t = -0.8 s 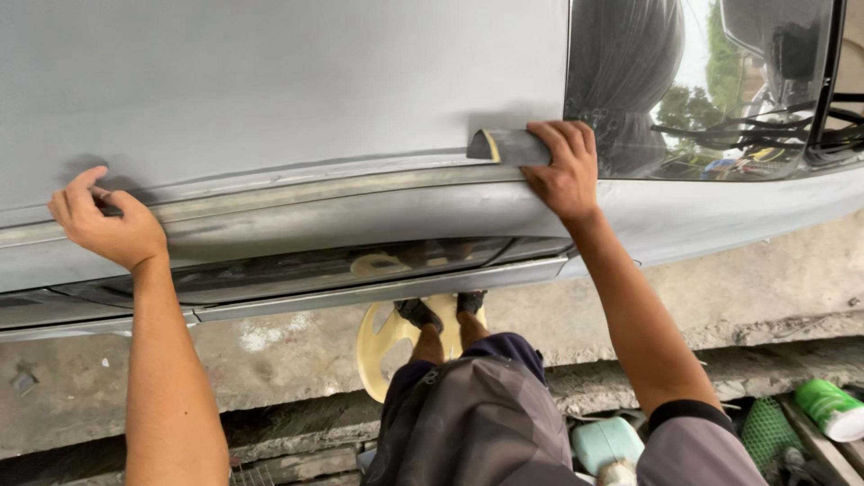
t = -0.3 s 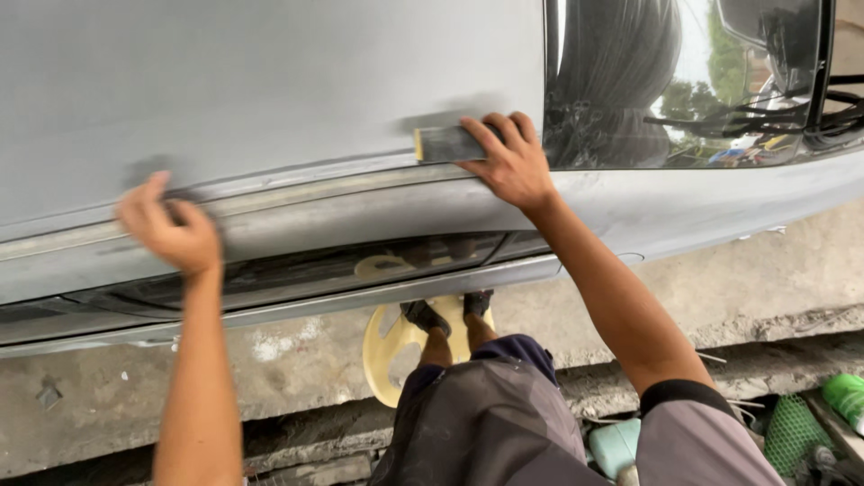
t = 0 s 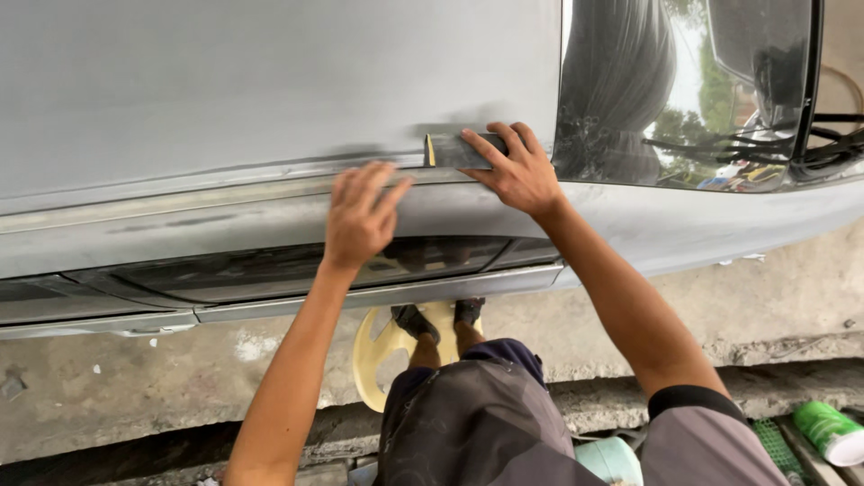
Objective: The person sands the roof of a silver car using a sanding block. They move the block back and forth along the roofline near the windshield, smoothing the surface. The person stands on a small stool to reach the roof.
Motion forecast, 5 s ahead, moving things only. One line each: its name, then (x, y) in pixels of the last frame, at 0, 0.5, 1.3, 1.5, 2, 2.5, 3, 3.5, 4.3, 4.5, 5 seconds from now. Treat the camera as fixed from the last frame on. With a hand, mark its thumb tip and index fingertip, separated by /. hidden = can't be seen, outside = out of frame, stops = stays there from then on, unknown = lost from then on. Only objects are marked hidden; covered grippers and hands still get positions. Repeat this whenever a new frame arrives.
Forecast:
gray sanding block with yellow edge: (468, 150) (413, 150) (409, 147) (386, 151) (376, 150) (426, 144) (386, 143) (401, 145) (451, 143) (403, 146) (470, 144)
left hand: (390, 204)/(406, 180) (345, 208)/(356, 184) (348, 213)/(359, 186) (347, 213)/(358, 186) (349, 212)/(358, 184) (349, 209)/(357, 180) (359, 209)/(356, 179) (352, 212)/(357, 182) (342, 208)/(353, 183) (339, 207)/(352, 182) (398, 197)/(407, 172)
right hand: (463, 169)/(466, 139) (423, 184)/(411, 164) (403, 183)/(381, 170) (401, 180)/(387, 167) (390, 183)/(370, 169) (411, 172)/(391, 162) (403, 177)/(392, 163) (410, 179)/(392, 168) (428, 178)/(415, 166) (417, 179)/(405, 164) (475, 177)/(463, 144)

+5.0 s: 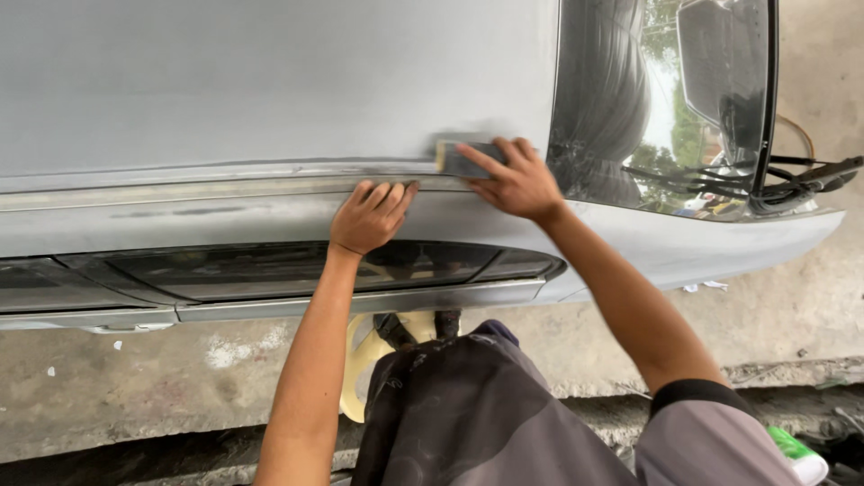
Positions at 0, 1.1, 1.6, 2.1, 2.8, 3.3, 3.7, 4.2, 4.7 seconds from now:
gray sanding block with yellow edge: (474, 159) (464, 157) (530, 165) (528, 165) (534, 171) (546, 169) (513, 167) (516, 165) (461, 161)
left hand: (403, 204)/(414, 181) (426, 205)/(441, 179) (424, 212)/(442, 185) stops
right hand: (476, 190)/(467, 159) (474, 185)/(472, 174) (515, 192)/(523, 184) (517, 192)/(520, 186) (523, 194)/(533, 186) (538, 196)/(547, 185) (513, 193)/(522, 188) (501, 187)/(507, 178) (465, 193)/(465, 178)

